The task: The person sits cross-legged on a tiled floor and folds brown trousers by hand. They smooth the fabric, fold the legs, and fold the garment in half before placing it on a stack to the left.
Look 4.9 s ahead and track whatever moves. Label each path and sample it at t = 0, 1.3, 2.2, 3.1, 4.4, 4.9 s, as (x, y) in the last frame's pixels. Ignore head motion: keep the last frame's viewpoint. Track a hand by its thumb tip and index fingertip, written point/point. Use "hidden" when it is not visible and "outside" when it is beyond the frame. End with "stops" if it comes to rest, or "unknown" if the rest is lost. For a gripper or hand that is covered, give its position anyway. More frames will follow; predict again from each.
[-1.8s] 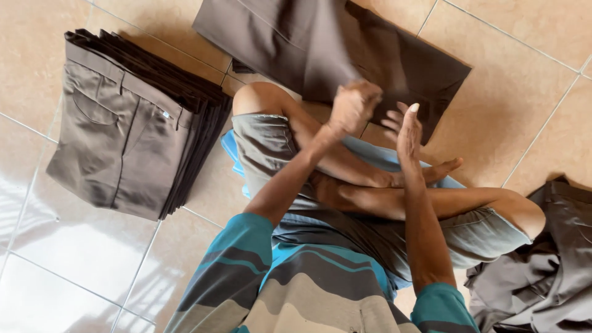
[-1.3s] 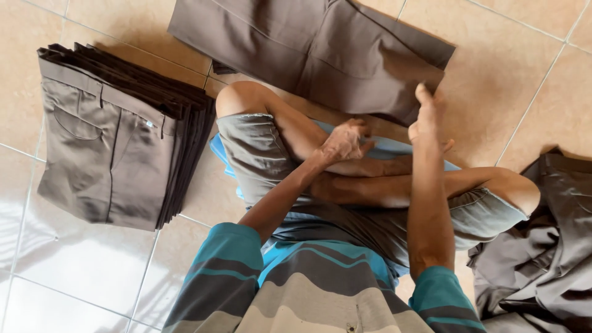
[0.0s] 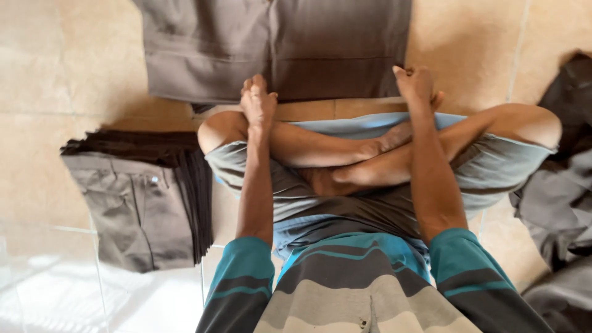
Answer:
brown trousers: (276, 48) (286, 50) (260, 58) (266, 52) (269, 55) (314, 47)
left hand: (274, 95)/(263, 86) (292, 87)/(282, 70) (326, 79)/(320, 74) (300, 67)/(291, 62) (252, 63)/(243, 62) (282, 79)/(270, 64)
right hand: (396, 66)/(402, 72) (417, 60)/(420, 62) (365, 56)/(377, 46) (384, 71)/(384, 75) (358, 57)/(368, 68) (443, 40)/(450, 52)

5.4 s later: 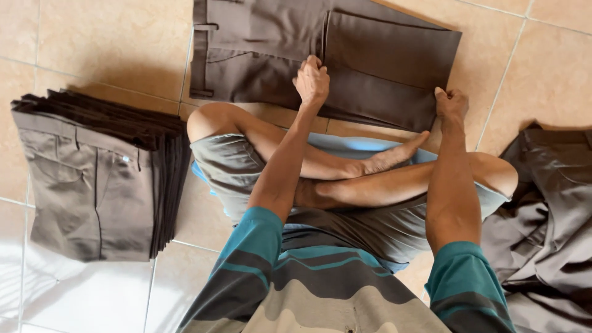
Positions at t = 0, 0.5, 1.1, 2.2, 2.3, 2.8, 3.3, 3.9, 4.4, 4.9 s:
brown trousers: (324, 60) (329, 55) (338, 61) (341, 54) (291, 55) (301, 47) (329, 50) (334, 51) (339, 27) (324, 50)
left hand: (322, 68)/(320, 68) (328, 76)/(326, 78) (342, 76)/(337, 80) (351, 92)/(352, 89) (334, 97)/(329, 104) (343, 97)/(326, 100) (280, 73)/(262, 62) (291, 40)/(283, 30) (353, 41)/(364, 39) (282, 84)/(256, 75)
right hand: (437, 88)/(440, 98) (445, 96)/(458, 99) (457, 84)/(461, 96) outside/(446, 1) outside (352, 74)/(362, 78) (353, 88)/(375, 65) (361, 74)/(378, 65) (405, 13)/(391, 8) (329, 89)/(335, 103)

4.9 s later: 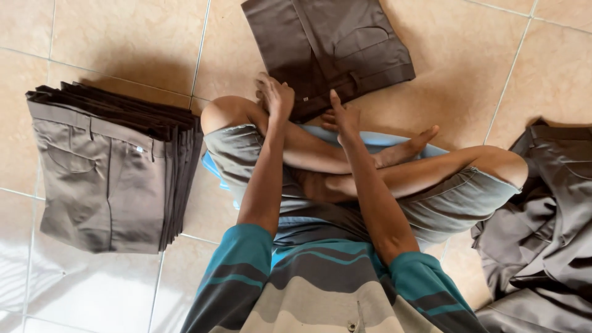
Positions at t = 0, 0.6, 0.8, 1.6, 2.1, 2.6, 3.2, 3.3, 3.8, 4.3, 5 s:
brown trousers: (328, 51) (353, 49) (348, 53) (360, 59) (357, 52) (356, 47) (349, 60) (345, 59) stops
left hand: (285, 85)/(260, 75) (286, 69)/(278, 66) (275, 67)/(267, 66) (298, 109)/(294, 108) (301, 28)/(299, 6) (297, 22)/outside (297, 91)/(281, 75) (284, 78)/(274, 70) (275, 81)/(268, 75) (283, 80)/(277, 53) (289, 77)/(275, 56)
right hand: (333, 89)/(338, 104) (388, 88)/(397, 95) (386, 91)/(396, 93) (417, 88)/(425, 92) (375, 92)/(397, 73) (372, 90)/(394, 72) (400, 95)/(420, 88) (387, 96)/(411, 92) (379, 99)/(388, 101) (378, 100)/(389, 103) (386, 92)/(401, 90)

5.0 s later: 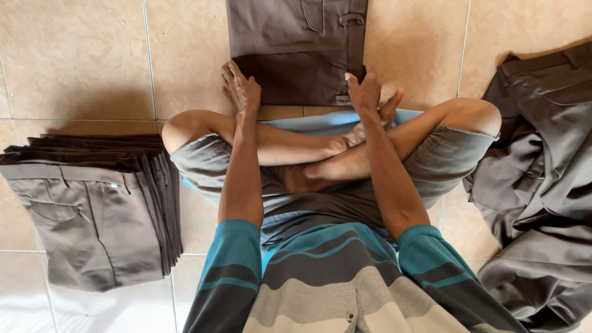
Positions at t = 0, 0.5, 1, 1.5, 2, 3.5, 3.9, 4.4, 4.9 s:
brown trousers: (296, 48) (299, 49) (299, 50) (297, 53) (299, 52) (307, 43) (307, 41) (280, 29) (110, 88)
left hand: (251, 79)/(231, 63) (252, 79)/(226, 68) (253, 83)/(227, 71) (259, 74)/(226, 53) (272, 66)/(253, 42) (248, 53)/(226, 49) (250, 52)/(233, 48) (216, 41)/(207, 43) (33, 143)/(33, 165)
right hand: (349, 72)/(365, 66) (347, 71)/(364, 66) (346, 73)/(368, 62) (340, 61)/(372, 39) (323, 66)/(336, 39) (350, 46)/(362, 45) (349, 39)/(362, 33) outside (136, 1)/outside

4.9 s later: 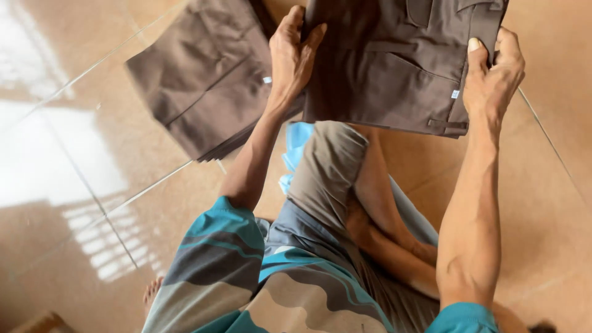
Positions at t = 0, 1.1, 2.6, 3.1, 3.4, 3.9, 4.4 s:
brown trousers: (398, 60) (203, 84) hidden hidden hidden hidden hidden
left hand: (322, 26)/(302, 34) (173, 109)/(142, 116) outside outside outside outside outside
right hand: (481, 46)/(482, 44) (274, 66)/(283, 43) outside outside outside outside outside

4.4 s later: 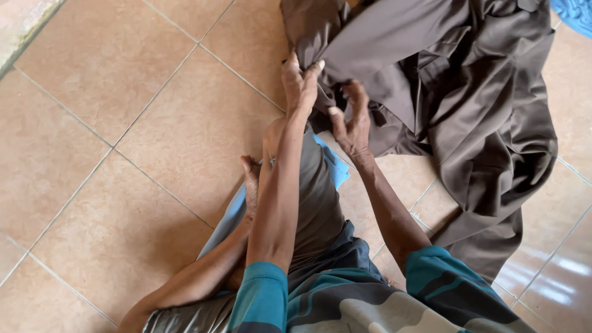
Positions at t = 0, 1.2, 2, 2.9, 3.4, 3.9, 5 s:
brown trousers: (356, 56) (158, 212) (136, 232) (142, 219) (160, 236) (147, 245) (142, 240)
left hand: (321, 60)/(306, 44) (155, 257)/(149, 262) (125, 238)/(87, 275) (151, 204)/(145, 198) (173, 280)/(170, 272) (158, 264)/(141, 254) (177, 237)/(162, 241)
right hand: (332, 109)/(354, 82) (199, 236)/(224, 215) (173, 214)/(190, 210) (209, 245)/(196, 231) (207, 176)/(200, 185) (166, 221)/(168, 202) (163, 245)/(161, 233)

